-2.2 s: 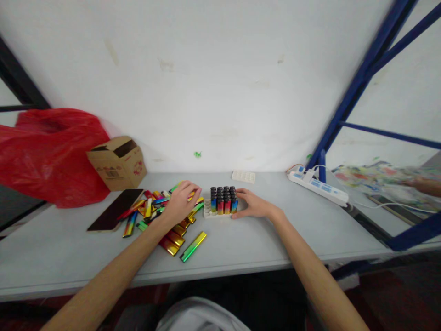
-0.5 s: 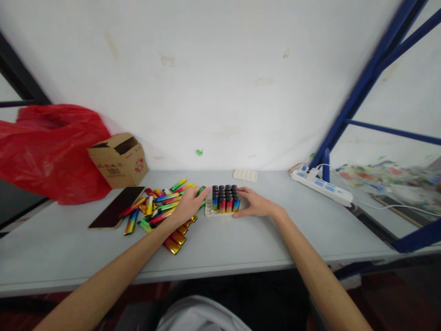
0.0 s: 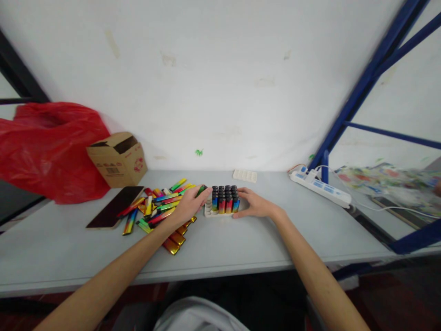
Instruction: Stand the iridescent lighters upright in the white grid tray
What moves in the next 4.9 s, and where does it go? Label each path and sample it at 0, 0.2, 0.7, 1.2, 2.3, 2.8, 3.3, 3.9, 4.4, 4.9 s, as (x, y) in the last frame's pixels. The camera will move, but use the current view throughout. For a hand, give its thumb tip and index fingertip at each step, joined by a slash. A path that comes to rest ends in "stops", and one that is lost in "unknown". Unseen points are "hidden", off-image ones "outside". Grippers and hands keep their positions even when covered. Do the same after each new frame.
green and gold lighter: (200, 192) (201, 188) (207, 194) (215, 206) stops
gold iridescent lighter: hidden hidden hidden hidden hidden (151, 193) (153, 176) (190, 186) (190, 190) (196, 189)
left hand: (211, 190)/(204, 201) (210, 188)/(207, 194) (213, 190)/(213, 191) (217, 202)/(221, 198) (159, 185)/(154, 185) (159, 198)/(155, 191) (163, 177)/(159, 177) (192, 179)/(190, 193) (193, 185)/(190, 197) (204, 182)/(203, 184)

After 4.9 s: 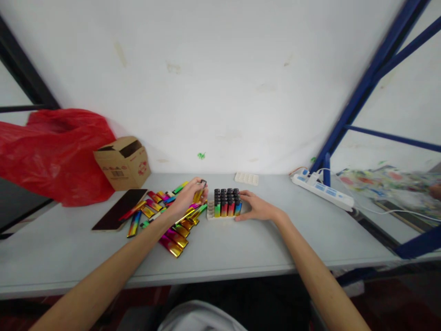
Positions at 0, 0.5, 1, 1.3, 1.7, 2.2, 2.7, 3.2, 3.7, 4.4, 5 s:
gold iridescent lighter: (199, 191) (210, 197) stops
magenta and gold lighter: hidden hidden hidden (194, 198) (192, 183) (190, 176) (191, 179) (188, 176) (185, 178) (186, 186) (192, 189)
left hand: (206, 185)/(205, 187) (215, 195)/(215, 192) (200, 201)/(197, 201) (201, 205)/(197, 205) (197, 189)/(196, 186) (191, 178)/(196, 176) (191, 181)/(193, 177) (190, 178)/(192, 176) (188, 179)/(188, 177) (186, 178)/(190, 183) (193, 182)/(196, 188)

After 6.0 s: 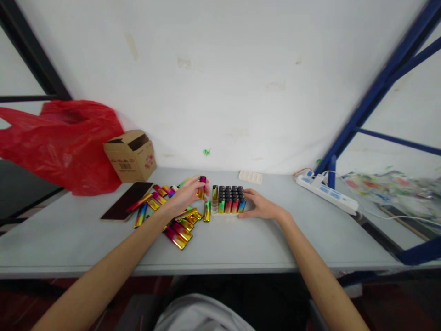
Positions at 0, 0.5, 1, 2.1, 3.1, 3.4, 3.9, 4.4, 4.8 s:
magenta and gold lighter: (202, 186) (201, 198) (204, 193) (208, 191) (214, 195) stops
green and gold lighter: (207, 211) (207, 211) (207, 211) (207, 211) (207, 211) (207, 211) (208, 210) (205, 185) (203, 188)
left hand: (207, 185)/(208, 184) (210, 183)/(211, 182) (208, 200)/(217, 180) (217, 187)/(205, 178) (214, 191)/(218, 187) (214, 194)/(219, 186) (209, 217)/(209, 199) (209, 199)/(207, 175) (212, 185)/(209, 177)

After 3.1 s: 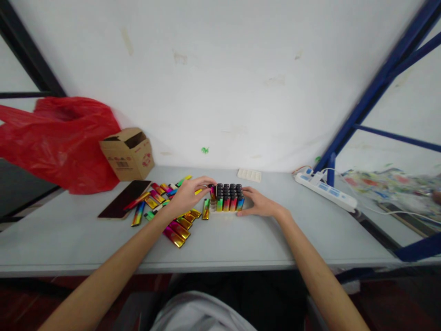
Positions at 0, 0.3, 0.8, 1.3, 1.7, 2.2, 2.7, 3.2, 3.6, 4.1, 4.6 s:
green and gold lighter: (206, 209) (206, 209) (206, 208) (202, 183) (200, 186) (201, 184) (197, 187) (196, 185) (201, 188) (213, 196) (212, 197)
left hand: (212, 189)/(216, 185) (212, 192)/(218, 184) (208, 216)/(207, 198) (207, 197)/(205, 173) (210, 183)/(207, 175) (212, 183)/(207, 186) (199, 177)/(200, 188) (199, 179)/(199, 187) (206, 179)/(208, 184) (214, 194)/(219, 188) (211, 195)/(215, 182)

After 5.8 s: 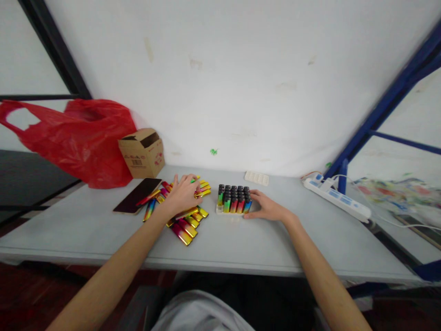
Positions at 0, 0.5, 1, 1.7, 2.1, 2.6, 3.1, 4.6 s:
red and gold lighter: hidden (205, 182) (207, 179) (205, 182) (205, 189) (203, 191) (203, 190) (222, 199)
left hand: (199, 198)/(199, 193) (203, 177)/(203, 174) (207, 182)/(203, 183) (207, 179)/(210, 180) (211, 179)/(209, 189) (211, 183)/(206, 192) (210, 182)/(205, 192) (221, 201)/(227, 197)

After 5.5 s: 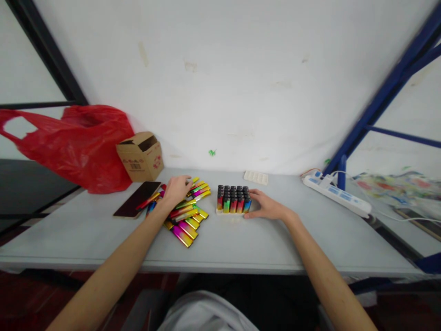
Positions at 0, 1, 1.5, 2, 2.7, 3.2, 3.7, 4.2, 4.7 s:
green and gold lighter: (192, 182) (196, 176) (202, 187) (200, 186) (208, 186) (215, 202) (219, 205) stops
left hand: (193, 183)/(192, 181) (202, 177)/(199, 173) (207, 178)/(210, 182) (208, 183)/(203, 193) (217, 188)/(214, 189) (220, 197)/(225, 192) (221, 203)/(226, 199) (221, 205)/(228, 197) (224, 215)/(230, 189)

